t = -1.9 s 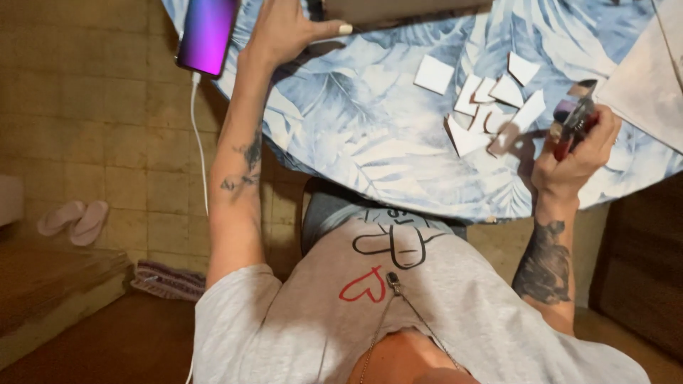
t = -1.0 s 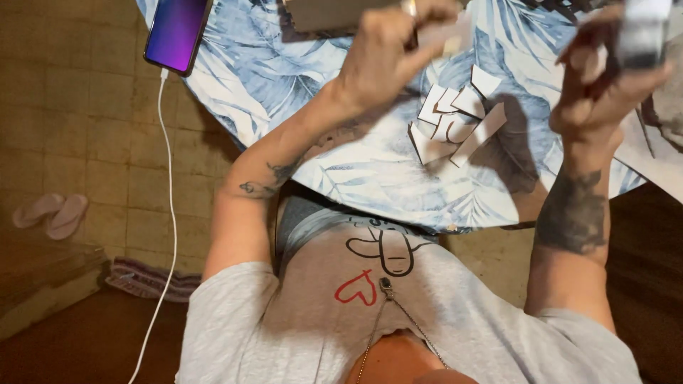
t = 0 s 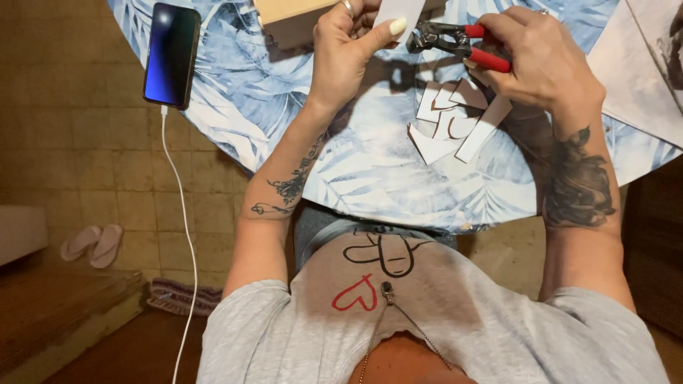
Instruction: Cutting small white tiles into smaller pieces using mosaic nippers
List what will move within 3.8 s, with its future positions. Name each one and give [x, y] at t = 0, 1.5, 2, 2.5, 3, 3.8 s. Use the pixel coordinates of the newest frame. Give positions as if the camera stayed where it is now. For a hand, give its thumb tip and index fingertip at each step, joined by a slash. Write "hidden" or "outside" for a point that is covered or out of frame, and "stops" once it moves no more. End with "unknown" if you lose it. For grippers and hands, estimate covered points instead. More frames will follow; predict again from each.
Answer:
red-handled mosaic nippers: [457, 42] [463, 55] stops
square white tile: [399, 15] [412, 28] [404, 38] [405, 44] stops
left hand: [397, 24]/[394, 3] [416, 39]/[409, 27] [406, 45]/[403, 34] stops
right hand: [476, 66]/[483, 24] [498, 68]/[501, 48] [488, 79]/[480, 40] [492, 82]/[485, 49] [486, 73]/[487, 57] [488, 79]/[480, 35]

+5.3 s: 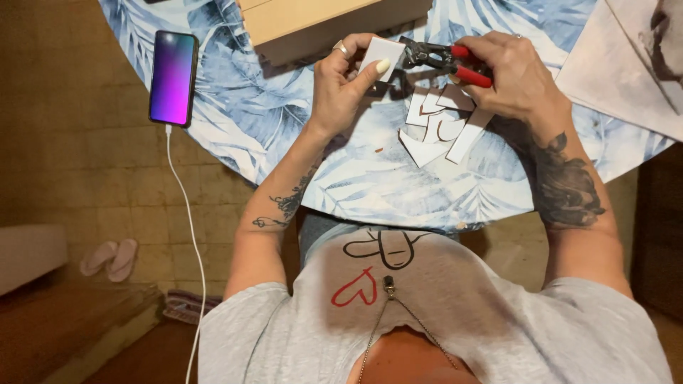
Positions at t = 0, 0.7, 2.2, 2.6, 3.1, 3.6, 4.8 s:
square white tile: [382, 59] [386, 59] [370, 49] [374, 53] [378, 57] stops
left hand: [386, 62]/[381, 48] [387, 64]/[383, 49] [374, 54]/[372, 46] [379, 58]/[375, 49] [384, 61]/[379, 53] stops
right hand: [470, 85]/[459, 44] [472, 84]/[458, 46] [467, 80]/[461, 49] [468, 87]/[456, 52] [466, 88]/[457, 55] [466, 85]/[464, 63] [469, 86]/[455, 47]

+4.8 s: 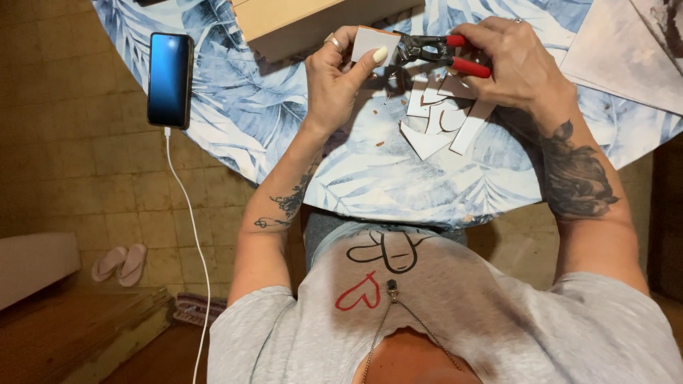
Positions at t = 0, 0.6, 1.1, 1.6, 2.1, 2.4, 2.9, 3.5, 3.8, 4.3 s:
red-handled mosaic nippers: [440, 51] [442, 49] [443, 47] [446, 48] [445, 49] [443, 49] [441, 49] [442, 49] [446, 48] [488, 7]
square white tile: [376, 48] [374, 47] [376, 49] [377, 50] [375, 49] [376, 50] [375, 50] [376, 50] [378, 50] [382, 35]
left hand: [381, 52]/[375, 45] [379, 52]/[374, 47] [382, 52]/[377, 44] [383, 54]/[379, 47] [380, 54]/[376, 47] [381, 52]/[376, 48] [380, 52]/[373, 48] [381, 53]/[374, 49] [383, 55]/[379, 48] [314, 28]/[379, 21]
right hand: [471, 73]/[455, 33] [472, 69]/[459, 36] [473, 70]/[456, 33] [477, 66]/[468, 49] [471, 68]/[457, 34] [474, 73]/[454, 34] [469, 72]/[453, 34] [473, 74]/[458, 38] [478, 65]/[476, 56] [492, 29]/[493, 18]

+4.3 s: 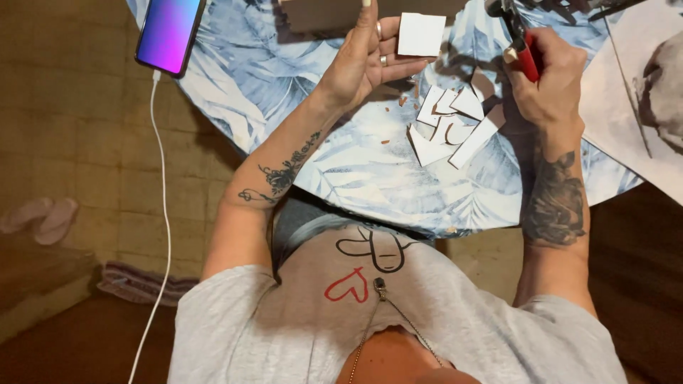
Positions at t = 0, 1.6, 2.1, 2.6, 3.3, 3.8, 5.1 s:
red-handled mosaic nippers: [516, 37] hidden hidden [541, 75] [499, 55] [483, 60] [471, 70]
square white tile: [422, 35] [319, 73] stops
pointed white tile shard: [427, 148] [427, 148] [435, 147] [455, 104] [435, 29] [430, 33] [428, 34]

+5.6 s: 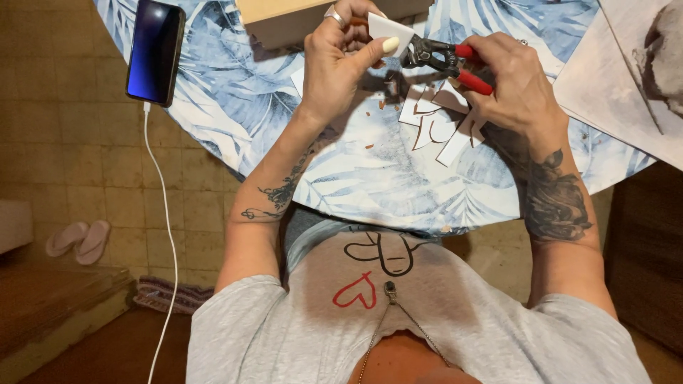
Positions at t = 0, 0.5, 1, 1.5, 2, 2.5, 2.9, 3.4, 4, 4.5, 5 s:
pointed white tile shard: [388, 33] [389, 35] [387, 31] [387, 35] [389, 37] [389, 34] [389, 37] [383, 20] [393, 33] [395, 37] [392, 42]
left hand: [396, 40]/[380, 24] [397, 43]/[383, 24] [394, 41]/[377, 25] [394, 44]/[378, 28] [395, 47]/[380, 29] [390, 46]/[375, 27] [391, 48]/[376, 28] [379, 41]/outside [386, 47]/[387, 23] [388, 49]/[390, 27] [390, 50]/[391, 35]
right hand: [468, 83]/[465, 40] [476, 72]/[479, 70] [458, 76]/[461, 38] [460, 78]/[459, 40] [466, 77]/[462, 54] [467, 78]/[463, 41] [462, 79]/[463, 40] [469, 77]/[465, 47] [463, 90]/[455, 48] [459, 89]/[456, 52] [462, 95]/[458, 56]

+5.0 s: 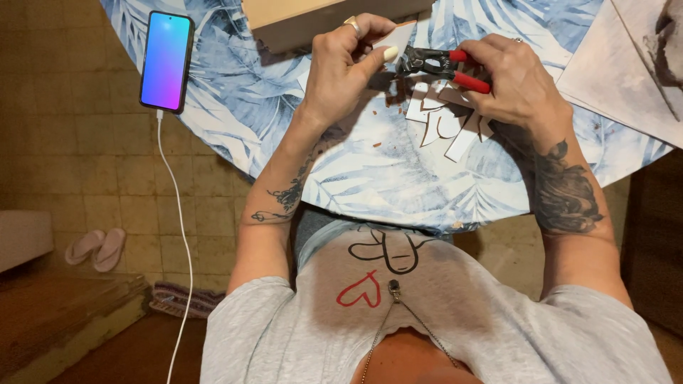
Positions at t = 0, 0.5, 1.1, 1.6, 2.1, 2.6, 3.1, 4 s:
right hand: [468, 90]/[462, 51] [473, 84]/[467, 58] [471, 81]/[464, 40] [470, 88]/[462, 44] [470, 77]/[467, 56] [475, 80]/[466, 41] [475, 83]/[467, 46] [476, 71]/[474, 58]

